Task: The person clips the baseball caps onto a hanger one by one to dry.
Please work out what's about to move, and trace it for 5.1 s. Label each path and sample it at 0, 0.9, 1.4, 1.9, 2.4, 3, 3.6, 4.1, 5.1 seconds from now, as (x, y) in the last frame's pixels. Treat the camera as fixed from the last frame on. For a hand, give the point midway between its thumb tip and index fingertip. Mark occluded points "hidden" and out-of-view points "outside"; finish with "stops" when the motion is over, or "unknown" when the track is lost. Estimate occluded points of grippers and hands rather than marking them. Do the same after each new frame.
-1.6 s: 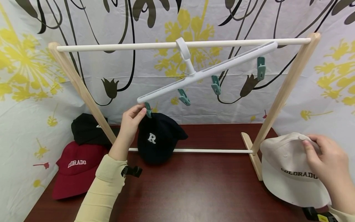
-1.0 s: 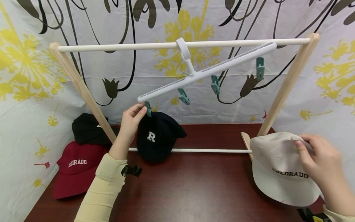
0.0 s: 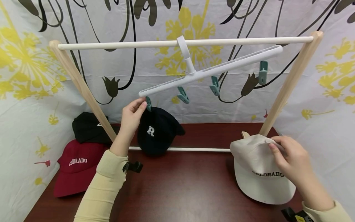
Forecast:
beige Colorado baseball cap: (262, 168) (255, 168) (252, 167) (251, 166) (248, 165) (243, 162) (233, 158) (225, 156) (209, 153)
navy cap with white R: (158, 131) (163, 131) (170, 132) stops
left hand: (149, 101) (156, 106) (169, 105) (180, 101) (186, 96) (188, 94) stops
right hand: (274, 144) (267, 145) (265, 143) (264, 143) (262, 143) (259, 140) (250, 136) (241, 134) (223, 129)

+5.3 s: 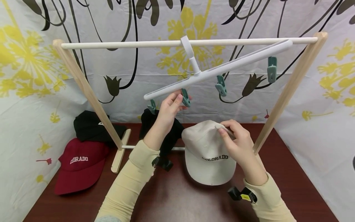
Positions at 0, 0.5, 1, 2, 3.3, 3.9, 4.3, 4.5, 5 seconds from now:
beige Colorado baseball cap: (208, 152) (206, 151) (205, 149) (203, 148) (201, 145) stops
right hand: (222, 129) (214, 128) (212, 127) (210, 122) (203, 116) (199, 115) (198, 113) stops

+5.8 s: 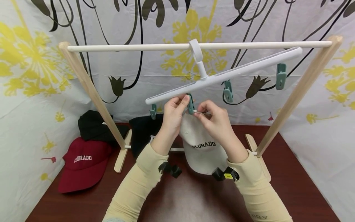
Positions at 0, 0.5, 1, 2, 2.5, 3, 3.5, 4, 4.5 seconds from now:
beige Colorado baseball cap: (202, 143) (202, 143) (200, 142) (199, 139) (200, 138) stops
left hand: (193, 97) (193, 95) (194, 96) (194, 99) (191, 102) (189, 105) (185, 109) (178, 117) (163, 124)
right hand: (200, 113) (203, 112) (202, 111) (202, 112) (204, 114) (206, 116) (207, 116) (208, 117) (213, 118)

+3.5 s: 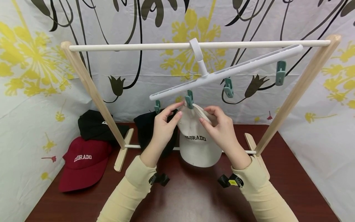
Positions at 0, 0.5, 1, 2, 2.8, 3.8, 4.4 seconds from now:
left hand: (185, 108) (177, 115) (163, 122) (132, 134) (107, 142) (94, 145) (84, 135)
right hand: (206, 115) (208, 116) (212, 117) (225, 113) (267, 89) (278, 64) (276, 67)

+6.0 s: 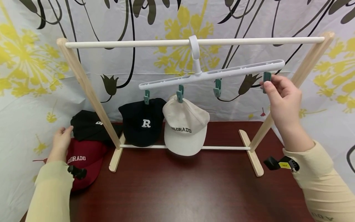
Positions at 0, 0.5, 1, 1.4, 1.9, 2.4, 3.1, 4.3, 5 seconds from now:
white hanger with green clips: (206, 76) (204, 77) (203, 77) (202, 78) (201, 79) (199, 79) stops
right hand: (267, 80) (264, 85) (261, 88) (261, 91) (258, 93) (255, 96) (253, 99) stops

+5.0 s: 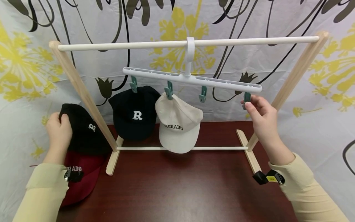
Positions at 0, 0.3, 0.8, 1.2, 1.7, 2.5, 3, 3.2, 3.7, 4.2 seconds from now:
black cap with white R: (85, 130) (85, 133) (84, 135) (83, 137) (86, 139) (85, 143) (83, 143) (83, 144) (86, 147) (88, 148)
left hand: (67, 116) (68, 118) (67, 119) (69, 120) (76, 120) (76, 125) (67, 127) (65, 128) (62, 131) (64, 134)

